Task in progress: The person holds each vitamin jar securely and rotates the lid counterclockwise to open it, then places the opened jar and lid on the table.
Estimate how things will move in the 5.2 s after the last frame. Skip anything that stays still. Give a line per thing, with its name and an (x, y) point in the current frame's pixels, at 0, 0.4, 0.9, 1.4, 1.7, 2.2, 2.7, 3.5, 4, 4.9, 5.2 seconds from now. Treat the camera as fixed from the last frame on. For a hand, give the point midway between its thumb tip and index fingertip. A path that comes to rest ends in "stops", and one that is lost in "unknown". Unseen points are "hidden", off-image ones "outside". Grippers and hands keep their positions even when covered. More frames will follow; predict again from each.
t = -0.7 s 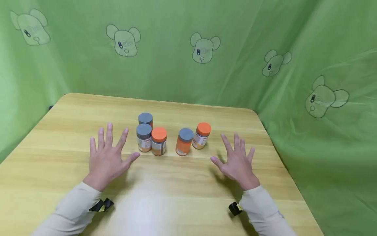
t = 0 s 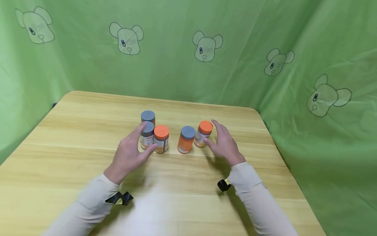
white-labeled gray vitamin jar: (202, 137) (202, 137) (202, 138) (204, 141) (204, 144) (203, 146) (200, 147) (193, 148) stops
orange screw lid: (206, 127) (206, 127) (206, 127) (208, 130) (209, 132) (209, 133) (207, 135) (202, 138) stops
orange jar with gray lid: (186, 140) (186, 140) (186, 140) (186, 140) (186, 140) (184, 136) (179, 132) stops
left hand: (162, 134) (186, 142) (196, 150) (196, 151) (204, 156) (205, 151) (203, 149) (203, 147) (203, 146) (205, 144) (204, 148)
right hand: (217, 129) (213, 127) (213, 127) (215, 129) (215, 130) (215, 132) (213, 133) (205, 135) stops

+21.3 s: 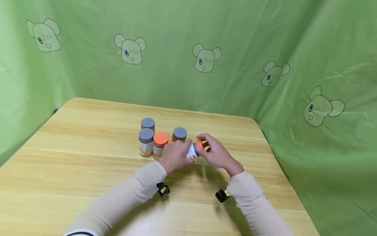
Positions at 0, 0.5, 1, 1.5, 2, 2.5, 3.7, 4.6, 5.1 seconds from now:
orange screw lid: (200, 145) (200, 145) (201, 146) (201, 145) (202, 145) (203, 145) (205, 144) (214, 140) (213, 146)
right hand: (205, 142) (206, 142) (206, 141) (206, 141) (206, 142) (206, 141) (210, 141) (219, 139) (222, 149)

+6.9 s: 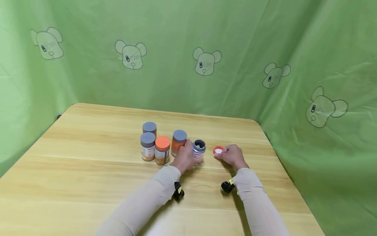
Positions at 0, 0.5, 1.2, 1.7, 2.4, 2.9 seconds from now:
white-labeled gray vitamin jar: (198, 150) (198, 148) (197, 143) stops
left hand: (207, 153) (206, 150) (205, 144) (205, 144) (205, 148) (202, 152)
right hand: (228, 155) (229, 155) (231, 153) (231, 154) (232, 152) (233, 149)

